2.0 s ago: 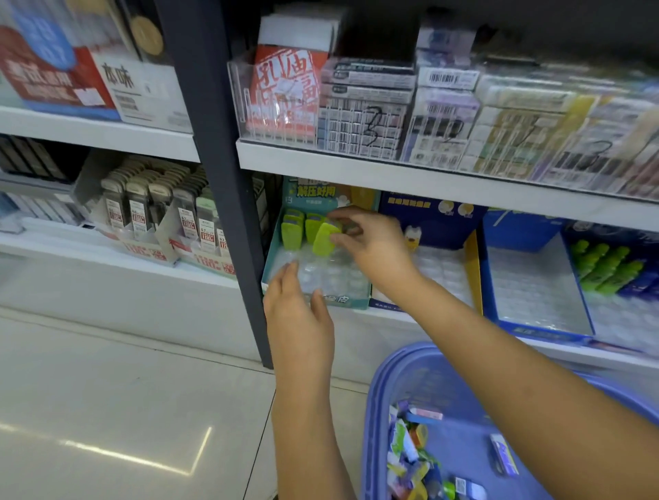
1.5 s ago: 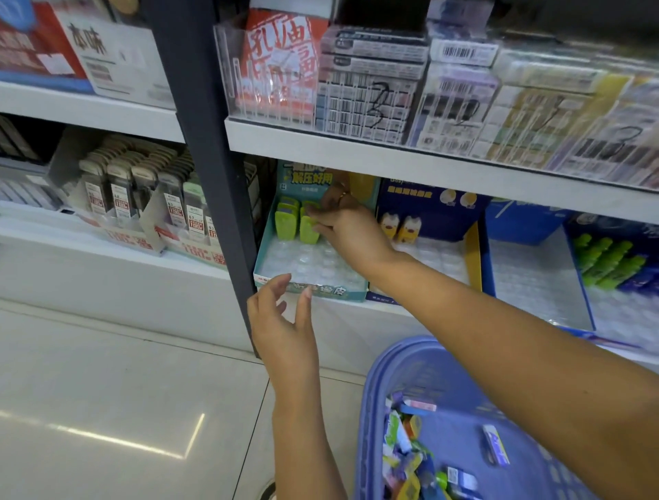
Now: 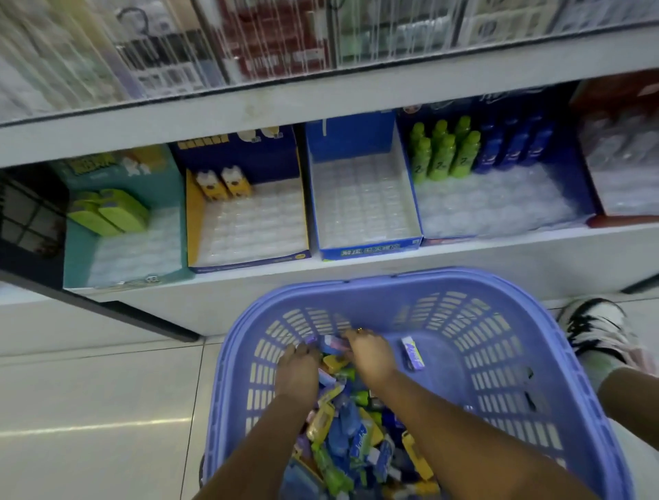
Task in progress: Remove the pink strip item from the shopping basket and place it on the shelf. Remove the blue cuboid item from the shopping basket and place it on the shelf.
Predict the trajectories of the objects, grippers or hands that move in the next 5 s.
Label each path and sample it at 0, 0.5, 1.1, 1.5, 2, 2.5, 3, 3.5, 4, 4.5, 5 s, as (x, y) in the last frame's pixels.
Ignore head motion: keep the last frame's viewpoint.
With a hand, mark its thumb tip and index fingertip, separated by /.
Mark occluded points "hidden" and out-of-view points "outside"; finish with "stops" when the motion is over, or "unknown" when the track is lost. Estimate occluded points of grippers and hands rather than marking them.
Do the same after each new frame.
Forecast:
pink and blue strip eraser: (336, 343) (365, 338) (401, 151) (364, 140) (354, 147) (354, 147) hidden hidden hidden hidden hidden
pink and blue strip eraser: hidden (335, 349) (333, 209) (360, 220) (352, 212) (373, 144) (363, 156) stops
small blue carton-shaped eraser: hidden hidden hidden hidden hidden hidden hidden hidden hidden (434, 410) (365, 262)
small blue carton-shaped eraser: hidden hidden hidden hidden hidden hidden hidden hidden hidden (411, 408) (316, 267)
left hand: (307, 371)/(313, 342) (335, 357)/(327, 353) (331, 215)/(331, 207) (354, 224)/(355, 218) (347, 213)/(347, 213) (372, 245)/(377, 222) (370, 243)/(376, 219) (376, 313)/(372, 326) (402, 410)/(404, 402) (419, 415)/(397, 411) (305, 256)/(317, 272)
right hand: (342, 340)/(347, 334) (374, 333)/(377, 340) (420, 135)/(419, 139) (364, 127)/(365, 123) (366, 135)/(372, 147) (384, 128)/(385, 123) (361, 142)/(356, 133) (403, 350)/(415, 345) (439, 419)/(434, 407) (444, 408)/(448, 405) (378, 267)/(374, 251)

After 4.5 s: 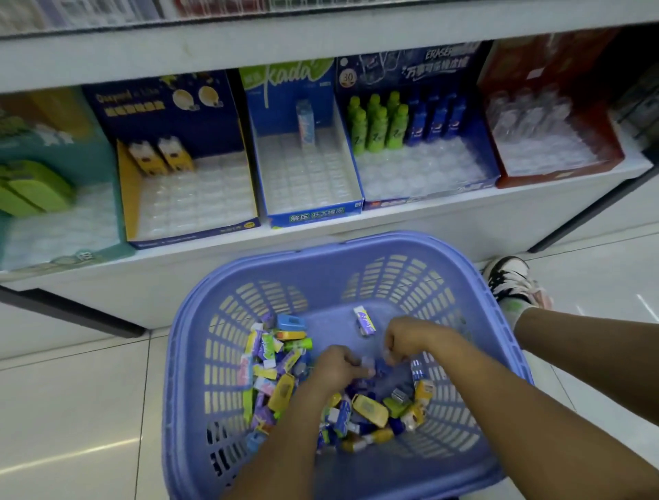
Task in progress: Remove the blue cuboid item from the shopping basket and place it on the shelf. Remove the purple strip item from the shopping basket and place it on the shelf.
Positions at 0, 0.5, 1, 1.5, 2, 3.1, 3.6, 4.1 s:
small blue carton-shaped eraser: (385, 365) (312, 221) (208, 140) (205, 150) stops
small blue carton-shaped eraser: (366, 366) (266, 232) (203, 211) (204, 210) (205, 174) (230, 145) stops
left hand: (372, 371)/(352, 370) (254, 217)/(267, 233) (189, 219)/(188, 209) (189, 217)/(184, 207) (181, 192)/(177, 169) (219, 211)/(233, 232) (293, 363)/(289, 358) (292, 356)/(284, 362)
right hand: (393, 361)/(397, 358) (324, 224)/(320, 209) (210, 129)/(203, 119) (204, 139)/(202, 126) (190, 166)/(189, 147) (224, 159)/(249, 165) (317, 360)/(320, 356) (309, 349)/(314, 347)

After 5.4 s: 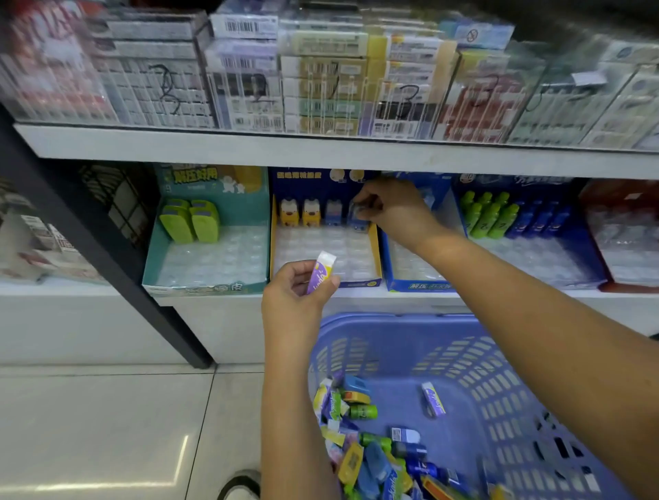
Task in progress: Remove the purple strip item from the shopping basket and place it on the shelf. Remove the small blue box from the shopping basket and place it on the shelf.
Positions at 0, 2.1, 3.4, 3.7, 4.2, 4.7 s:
purple strip eraser: (321, 272) (435, 202) (441, 202) (441, 202) (441, 202) hidden
purple strip eraser: (433, 399) (433, 399) (414, 385) (437, 333) (452, 204) (439, 207)
small blue carton-shaped eraser: hidden hidden hidden (399, 347) (370, 279) (369, 272)
left hand: (336, 272)/(322, 264) (453, 291)/(438, 254) (413, 381)/(418, 388) (403, 325)/(420, 337) (379, 267)/(390, 264) (373, 260)/(382, 259)
right hand: (361, 209)/(357, 200) (444, 196)/(444, 201) (406, 398)/(411, 394) (431, 329)/(441, 349) (463, 200)/(458, 198) (440, 201)/(435, 198)

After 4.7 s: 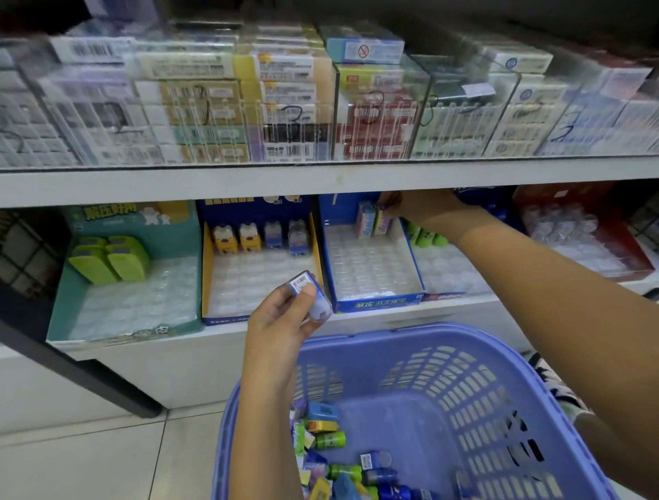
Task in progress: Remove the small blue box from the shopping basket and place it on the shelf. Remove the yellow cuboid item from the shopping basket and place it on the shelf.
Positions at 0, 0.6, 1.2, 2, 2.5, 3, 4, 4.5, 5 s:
small blue carton-shaped eraser: (311, 296) (302, 290) (276, 235) (275, 241) stops
yellow cuboid eraser: outside outside outside outside outside (398, 443) (155, 251) (156, 251) (152, 243)
yellow cuboid eraser: outside outside outside outside (330, 480) (337, 459) (142, 342) (130, 340) (78, 329)
left hand: (310, 285)/(319, 283) (290, 275)/(294, 275) (306, 303)/(295, 283) (335, 381)/(329, 401) (317, 489)/(313, 468) (341, 432)/(342, 444) (133, 316)/(165, 302) (115, 316)/(152, 302) (70, 322)/(100, 301)
right hand: (382, 213)/(378, 211) (323, 319)/(305, 296) (279, 224)/(275, 216) (366, 370)/(367, 360) outside (388, 433)/(381, 437) (163, 246)/(163, 220) (160, 236)/(153, 232) (159, 258)/(132, 228)

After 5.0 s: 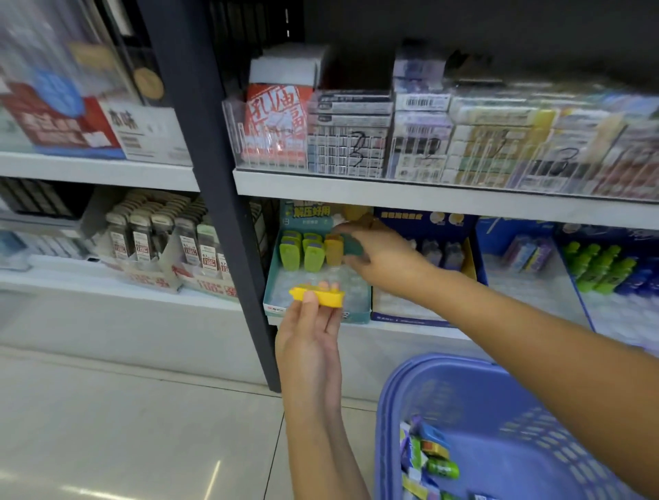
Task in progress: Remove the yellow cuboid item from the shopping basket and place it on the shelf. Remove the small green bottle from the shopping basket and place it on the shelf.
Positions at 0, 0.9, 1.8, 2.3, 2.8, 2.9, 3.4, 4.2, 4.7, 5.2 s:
yellow cuboid eraser: (318, 297) (337, 252) (331, 258) stops
small green bottle: hidden hidden hidden hidden hidden hidden (514, 451) outside (585, 282) (581, 285)
small green bottle: (443, 468) (443, 468) (443, 468) (443, 468) (449, 463) (450, 462) (455, 458) (607, 345) (568, 330) (585, 324)
left hand: (308, 290)/(320, 280) (377, 305)/(362, 292) (374, 307)/(360, 291) (433, 335)/(433, 354) (445, 466)/(442, 456) (442, 470)/(442, 448) (449, 463)/(442, 447) outside/(656, 347) (570, 315)/(607, 316) (616, 331)/(606, 311)
right hand: (348, 255)/(331, 228) (335, 253)/(336, 233) (343, 247)/(334, 245) (444, 340)/(439, 329) (466, 494)/(460, 490) (459, 496)/(456, 493) (520, 460)/(507, 434) outside (586, 276)/(591, 270) (591, 275)/(595, 264)

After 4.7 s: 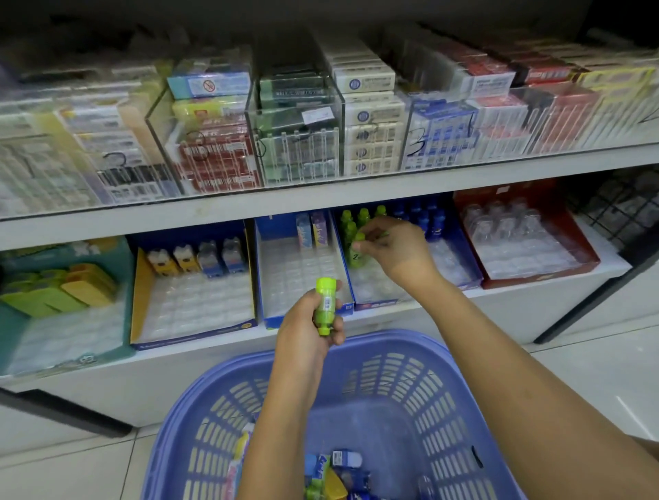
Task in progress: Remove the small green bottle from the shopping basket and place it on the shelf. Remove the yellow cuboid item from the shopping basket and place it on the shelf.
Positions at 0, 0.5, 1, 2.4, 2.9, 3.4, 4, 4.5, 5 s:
small green bottle: (325, 305) (331, 299) (351, 287) (376, 246) stops
green cuboid eraser: outside outside outside outside outside outside (386, 492) (382, 458) (381, 409)
yellow cuboid eraser: (334, 485) (334, 485) (334, 485) (334, 485) (334, 485) (334, 485) (334, 485) (347, 473) (348, 468)
left hand: (318, 293)/(345, 286) (343, 302)/(334, 284) (370, 292)/(371, 276) (408, 325)/(388, 277) (405, 328)/(393, 282) (323, 489)/(326, 484) outside/(312, 490) (351, 460)/(330, 488) (351, 465)/(335, 471)
right hand: (353, 244)/(359, 235) (355, 242)/(363, 229) (363, 277)/(358, 270) (373, 247)/(372, 225) (374, 254)/(368, 228) (384, 485)/(397, 488) (398, 499)/(385, 469) (380, 473)/(389, 458) (376, 422)/(376, 409)

